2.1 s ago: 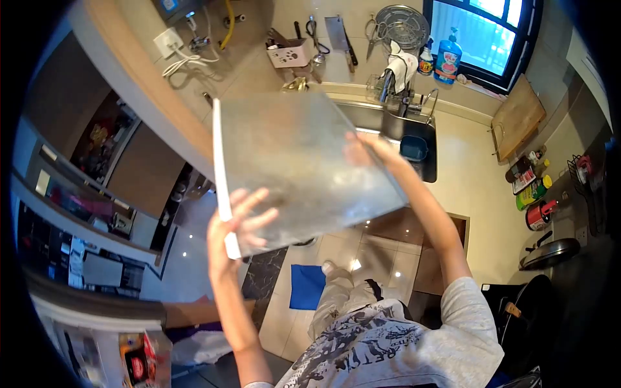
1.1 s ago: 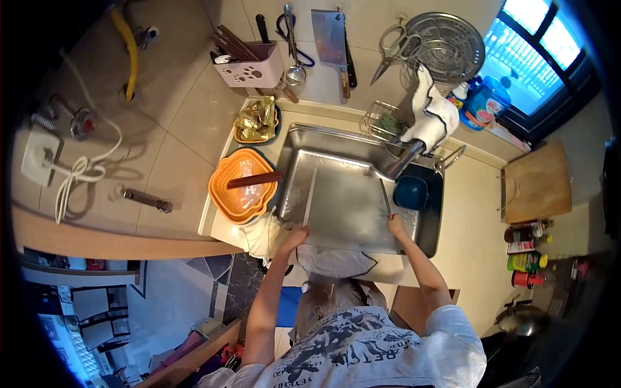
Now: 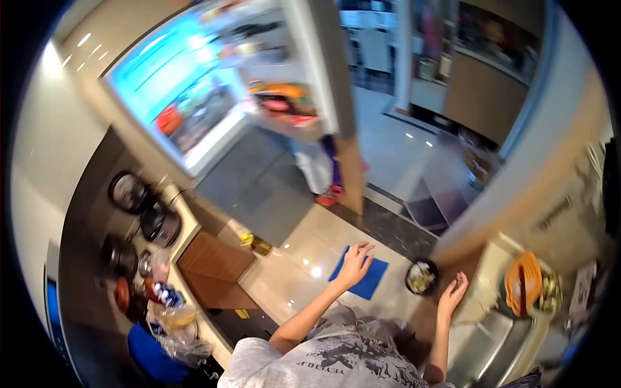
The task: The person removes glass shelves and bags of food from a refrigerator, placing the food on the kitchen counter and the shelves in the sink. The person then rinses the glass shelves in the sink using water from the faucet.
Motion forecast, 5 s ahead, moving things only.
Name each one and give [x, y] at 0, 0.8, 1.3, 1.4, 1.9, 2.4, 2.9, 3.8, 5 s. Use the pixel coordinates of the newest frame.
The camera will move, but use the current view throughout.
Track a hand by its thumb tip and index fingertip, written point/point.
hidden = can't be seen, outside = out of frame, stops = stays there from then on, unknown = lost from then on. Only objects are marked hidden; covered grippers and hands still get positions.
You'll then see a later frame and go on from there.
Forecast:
left hand: [371, 257]/[372, 246] [220, 228]/[219, 226] [201, 194]/[203, 193] [196, 182]/[198, 180] [161, 111]/[163, 110] [157, 109]/[157, 110] [162, 110]/[156, 116] [160, 107]/[153, 115] [152, 112]/[151, 108]
right hand: [454, 282]/[461, 273] [200, 116]/[199, 110] [177, 102]/[174, 97] [178, 100]/[176, 95] [180, 100]/[178, 96] [180, 99]/[178, 96] [195, 79]/[195, 80] [196, 78]/[195, 76] [183, 87]/[186, 83]

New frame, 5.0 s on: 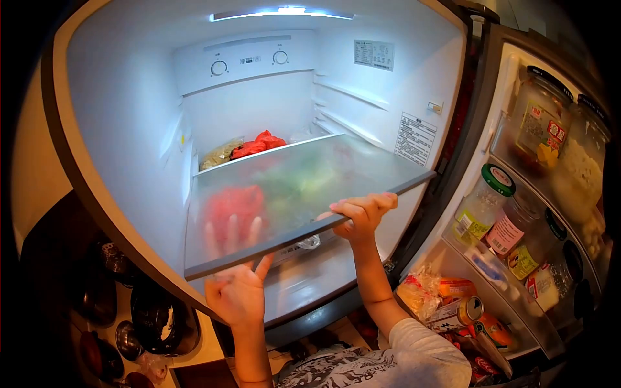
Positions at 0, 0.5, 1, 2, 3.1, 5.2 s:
frosted glass shelf: [296, 192] [293, 204] [294, 208] [297, 201] [290, 221] hidden
left hand: [212, 269]/[205, 220] [176, 237]/[203, 198] [189, 236]/[200, 200] [225, 265]/[219, 216] [297, 243]/[273, 203] unknown
right hand: [319, 210]/[336, 208] [359, 214]/[356, 211] [357, 229]/[366, 221] [351, 216]/[357, 211] [365, 233]/[369, 231] unknown

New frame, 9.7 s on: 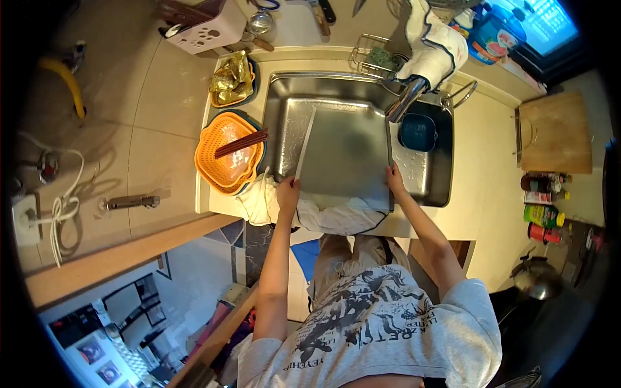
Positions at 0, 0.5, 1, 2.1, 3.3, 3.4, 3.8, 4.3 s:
frosted glass shelf: [345, 158] [337, 183] hidden hidden hidden hidden hidden hidden
left hand: [299, 182]/[296, 182] [281, 291]/[274, 287] [337, 355]/[335, 355] outside outside outside outside outside
right hand: [386, 167]/[389, 161] [326, 209]/[317, 199] [275, 345]/[275, 342] outside outside outside outside outside

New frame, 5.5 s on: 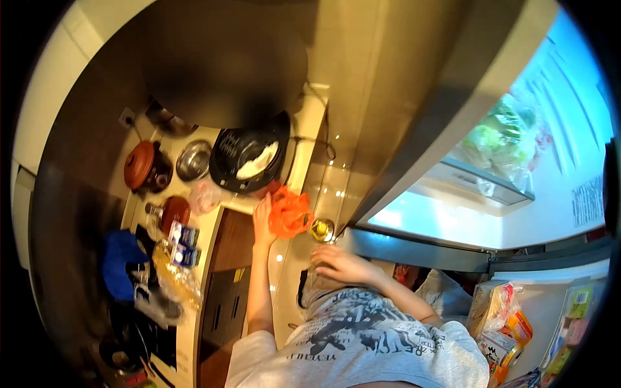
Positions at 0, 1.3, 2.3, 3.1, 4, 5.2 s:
clear bag of green vegetables: [500, 139] [483, 110] [516, 139] [410, 286] [379, 283] [369, 291]
small white bag of green vegetables: hidden [435, 83] [435, 83] [435, 83] [493, 104] [359, 263]
large red plastic bag of food: [504, 77] [504, 77] [504, 77] [504, 77] [504, 77] [476, 79]
left hand: [284, 216]/[269, 194] [415, 262]/[426, 248] [539, 164]/[531, 113] [417, 272]/[426, 268] [392, 280]/[392, 288] [371, 276]/[368, 262]
right hand: [320, 272]/[316, 261] [507, 143]/[513, 126] [599, 158]/[594, 147] [433, 253]/[438, 243] [513, 86]/[509, 86] [481, 68]/[493, 64]

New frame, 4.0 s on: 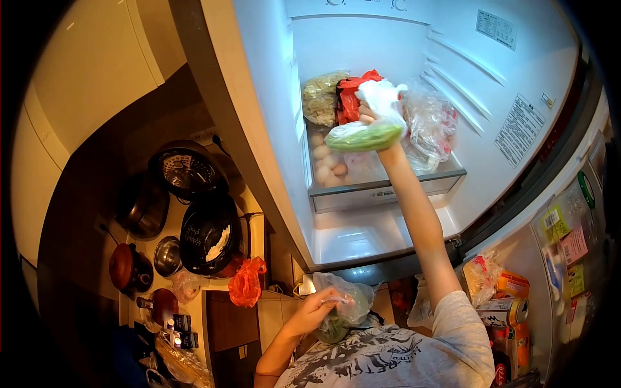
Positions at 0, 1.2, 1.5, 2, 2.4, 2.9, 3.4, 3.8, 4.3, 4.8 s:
clear bag of green vegetables: [342, 308] [337, 318] [325, 317] [279, 331] [276, 345] [279, 373] outside outside outside outside
small white bag of green vegetables: [370, 122] [311, 297] [291, 300] [256, 316] [249, 338] [253, 371] outside outside outside outside
large red plastic bag of food: [355, 94] [363, 105] [369, 102] [373, 168] [315, 305] [261, 337] [247, 368] [212, 379] [217, 375] [221, 375]
left hand: [337, 299]/[341, 305] [320, 302]/[316, 293] [295, 303]/[289, 294] [266, 316]/[264, 311] [254, 338]/[255, 335] [252, 366]/[252, 363] outside outside outside outside
right hand: [383, 95]/[379, 98] [365, 92]/[376, 82] [390, 78]/[391, 76] [431, 150]/[436, 136] [361, 242]/[357, 248] [267, 316]/[274, 303] [241, 338]/[248, 328] [210, 357]/[211, 350] [219, 356]/[221, 349] [223, 355]/[229, 348]

